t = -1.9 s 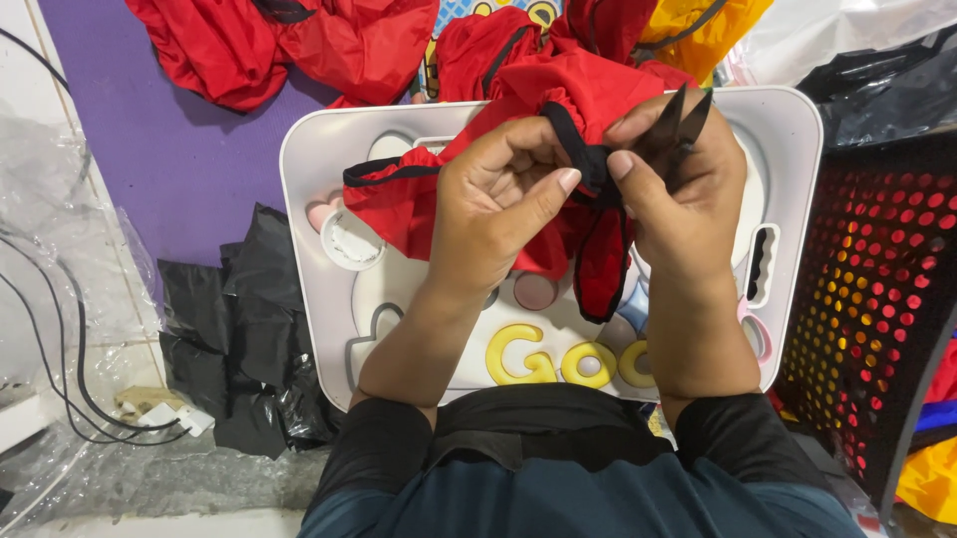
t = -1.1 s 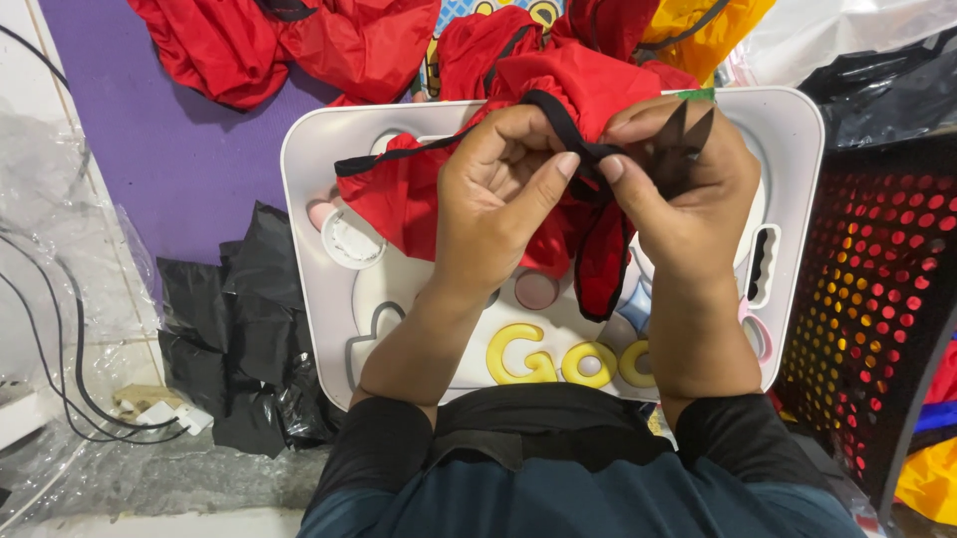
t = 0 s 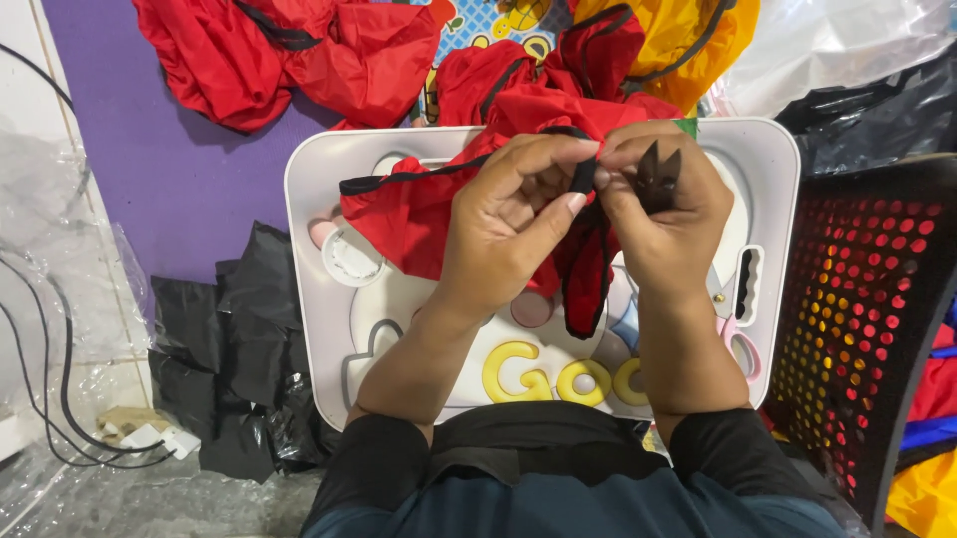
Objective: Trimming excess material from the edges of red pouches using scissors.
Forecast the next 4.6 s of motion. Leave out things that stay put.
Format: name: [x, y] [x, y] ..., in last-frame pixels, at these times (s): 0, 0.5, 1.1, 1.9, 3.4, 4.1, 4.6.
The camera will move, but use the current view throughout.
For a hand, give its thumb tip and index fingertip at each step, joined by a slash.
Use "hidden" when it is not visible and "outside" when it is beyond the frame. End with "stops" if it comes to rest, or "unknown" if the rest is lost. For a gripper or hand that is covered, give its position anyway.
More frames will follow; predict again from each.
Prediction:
black thread snips: [655, 178] [660, 179] [687, 140] [600, 181] [595, 183] [579, 175] [676, 194]
left hand: [578, 197]/[585, 150] [589, 212]/[586, 149] [575, 201]/[554, 154] [536, 174]/[535, 141] [529, 171]/[529, 144] [530, 172]/[530, 145] [540, 178]/[527, 143]
right hand: [607, 167]/[612, 168] [600, 164]/[608, 168] [674, 158]/[663, 105] [594, 177]/[597, 163] [586, 190]/[608, 170] [599, 169]/[588, 166] [587, 200]/[651, 162]

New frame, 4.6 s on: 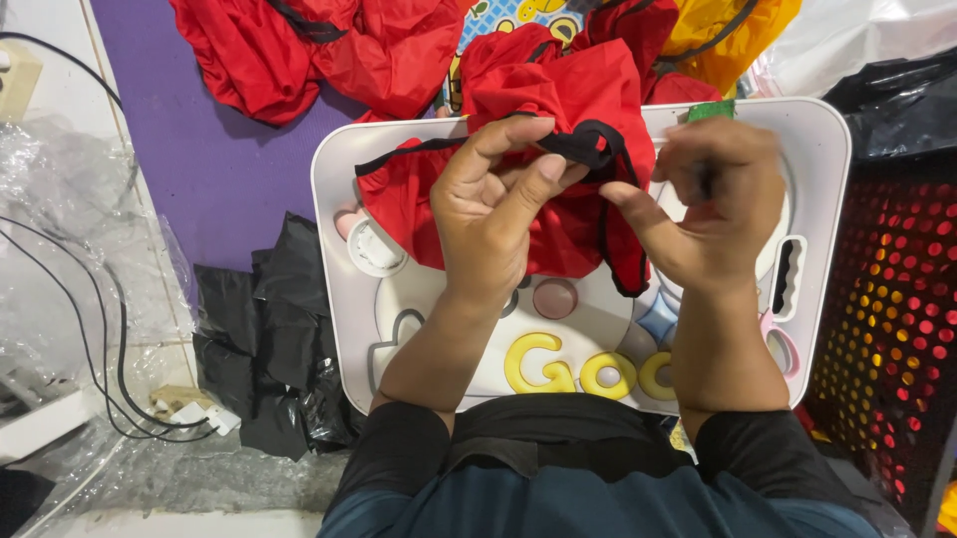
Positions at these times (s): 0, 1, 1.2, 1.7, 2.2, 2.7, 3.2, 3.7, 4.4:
red pouch with black trim: [556, 164] [576, 161] [580, 157] [573, 159] [562, 164] [563, 170] [562, 170] [561, 161] [560, 158]
black thread snips: [703, 176] [698, 201] [695, 209] [691, 162] [663, 192] [662, 152] [676, 159] [602, 172] [636, 156]
left hand: [556, 162]/[543, 126] [559, 157]/[568, 116] [559, 141]/[572, 122] [578, 166]/[571, 165] [564, 172]/[544, 180] [571, 170]/[566, 155] [545, 159]/[546, 144] [554, 159]/[553, 144] [555, 158]/[554, 148]
right hand: [607, 185]/[676, 143] [643, 161]/[652, 145] [635, 178]/[639, 170] [639, 119]/[657, 123] [591, 181]/[601, 173] [616, 152]/[616, 162] [658, 169]/[652, 115] [589, 193]/[609, 145] [625, 176]/[642, 132]

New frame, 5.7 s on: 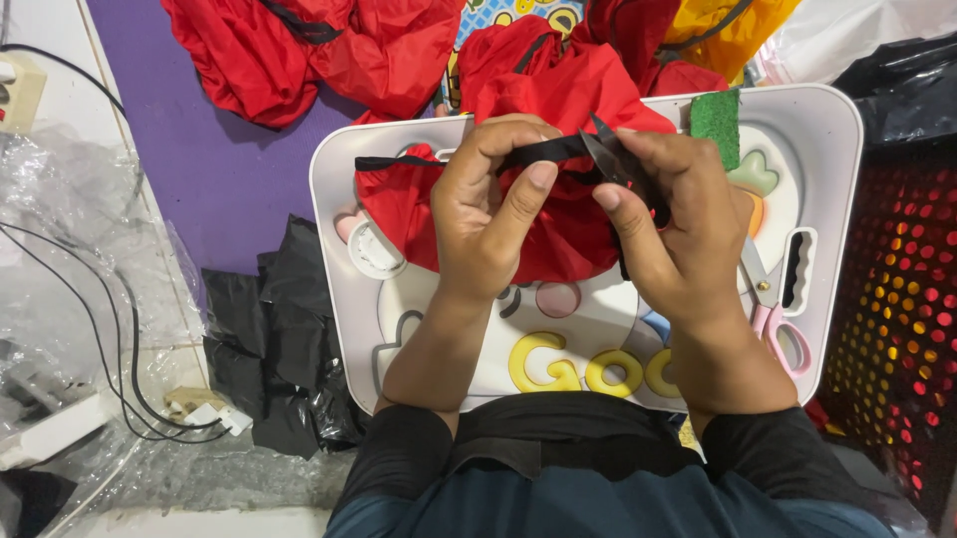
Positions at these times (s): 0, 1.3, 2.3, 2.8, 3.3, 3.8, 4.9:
black thread snips: [625, 167] [600, 179] [603, 182] [620, 172] [602, 180] [612, 184] [684, 154]
left hand: [545, 164]/[541, 146] [553, 163]/[552, 152] [557, 166]/[556, 152] [557, 164]/[558, 156] [563, 166]/[565, 157] [560, 163]/[562, 151] [519, 157]/[529, 146]
right hand: [607, 185]/[630, 138] [586, 199]/[606, 163] [581, 202]/[606, 161] [604, 189]/[628, 150] [587, 199]/[608, 165] [595, 200]/[621, 157] [633, 144]/[631, 161]

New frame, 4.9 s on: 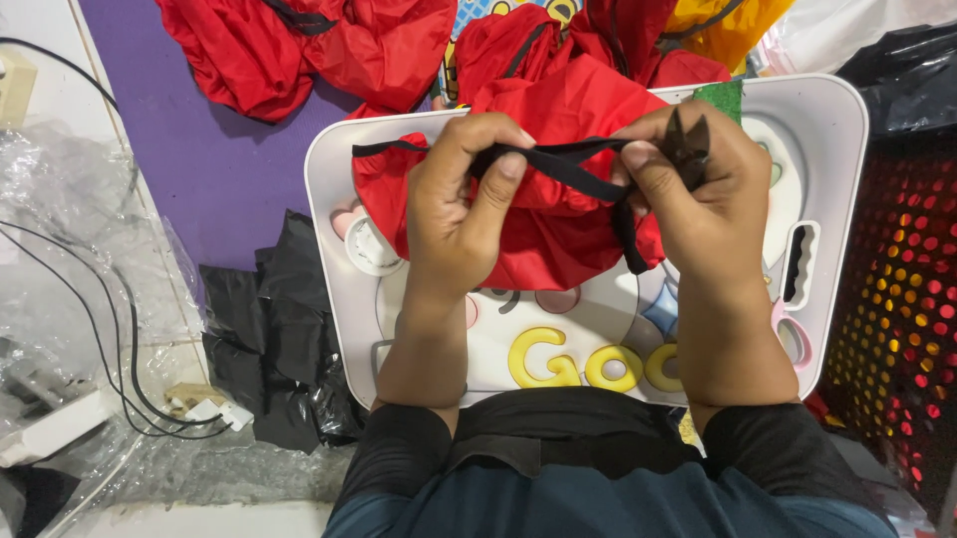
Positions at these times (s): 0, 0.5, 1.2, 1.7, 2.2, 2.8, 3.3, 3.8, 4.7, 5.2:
red pouch with black trim: [550, 176] [555, 169] [558, 163] [556, 179] [555, 175] [556, 169] [558, 165] [557, 174] [553, 162] [562, 146]
black thread snips: [685, 149] [701, 146] [697, 161] [606, 272] [673, 194] [718, 158] [759, 150] [699, 162] [713, 163] [781, 176]
left hand: [515, 155]/[525, 143] [557, 179]/[562, 197] [540, 181]/[538, 175] [508, 153]/[508, 133] [521, 193]/[532, 194] [553, 160]/[539, 147] [539, 155]/[571, 136] [534, 165]/[540, 162] [509, 138]/[511, 145] [455, 143]/[455, 167]
right hand: [632, 139]/[630, 157] [675, 140]/[689, 138] [672, 136]/[668, 142] [565, 251]/[563, 237] [631, 154]/[645, 152] [680, 124]/[698, 125] [699, 117]/[722, 114] [636, 142]/[636, 141] [688, 124]/[698, 129] [759, 112]/[771, 101]

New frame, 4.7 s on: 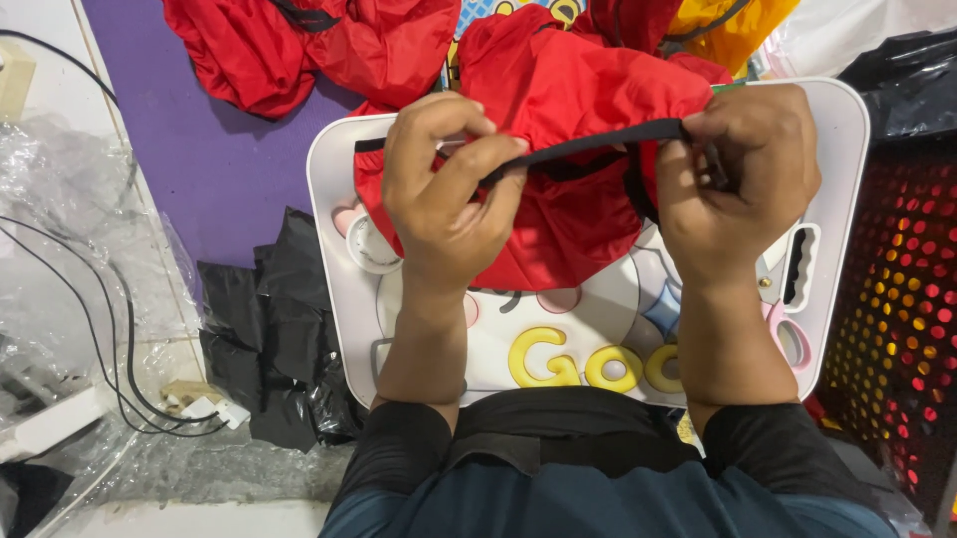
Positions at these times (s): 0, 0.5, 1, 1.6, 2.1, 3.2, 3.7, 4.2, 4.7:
red pouch with black trim: [556, 161] [565, 145] [554, 156] [545, 189] [545, 192] [570, 178] [540, 189] [539, 191] [523, 191]
black thread snips: [715, 164] [782, 178] [739, 132] [754, 134] [719, 143] [788, 167] [654, 182] [682, 209] [693, 177]
left hand: [512, 137]/[515, 144] [458, 141]/[458, 164] [527, 159]/[531, 139] [467, 162]/[465, 183] [452, 141]/[455, 166] [464, 152]/[478, 181] [564, 168]/[555, 117] [532, 150]/[568, 145] [552, 157]/[547, 135]
right hand: [690, 126]/[700, 131] [762, 114]/[774, 103] [702, 125]/[692, 107] [674, 137]/[688, 131] [689, 131]/[675, 121] [780, 112]/[779, 118] [633, 138]/[663, 136] [670, 151]/[676, 165] [664, 119]/[668, 132]

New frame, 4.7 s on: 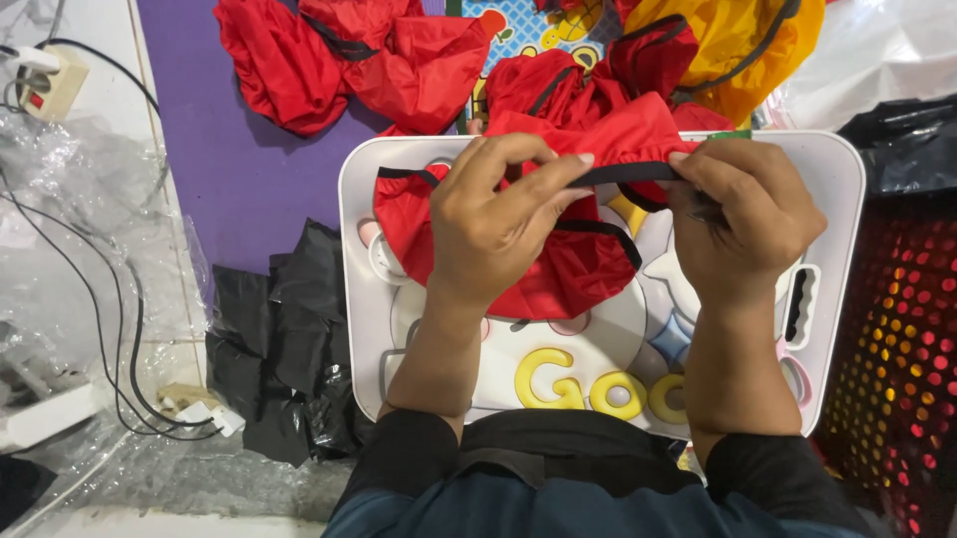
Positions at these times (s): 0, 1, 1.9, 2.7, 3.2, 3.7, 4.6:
red pouch with black trim: [550, 206] [536, 214] [548, 210] [570, 193] [572, 196] [555, 206] [552, 207]
black thread snips: [706, 206] [688, 202] [701, 183] [766, 206] [780, 206] [715, 203] [704, 183]
left hand: [579, 179]/[580, 156] [582, 175]/[578, 167] [533, 170]/[531, 187] [475, 170]/[485, 187] [473, 175]/[478, 195] [505, 169]/[524, 151] [537, 180]/[527, 203]
right hand: [682, 153]/[686, 164] [645, 161]/[648, 162] [669, 170]/[677, 181] [747, 148]/[758, 172] [774, 158]/[779, 154] [658, 171]/[668, 171] [650, 185]/[653, 192]

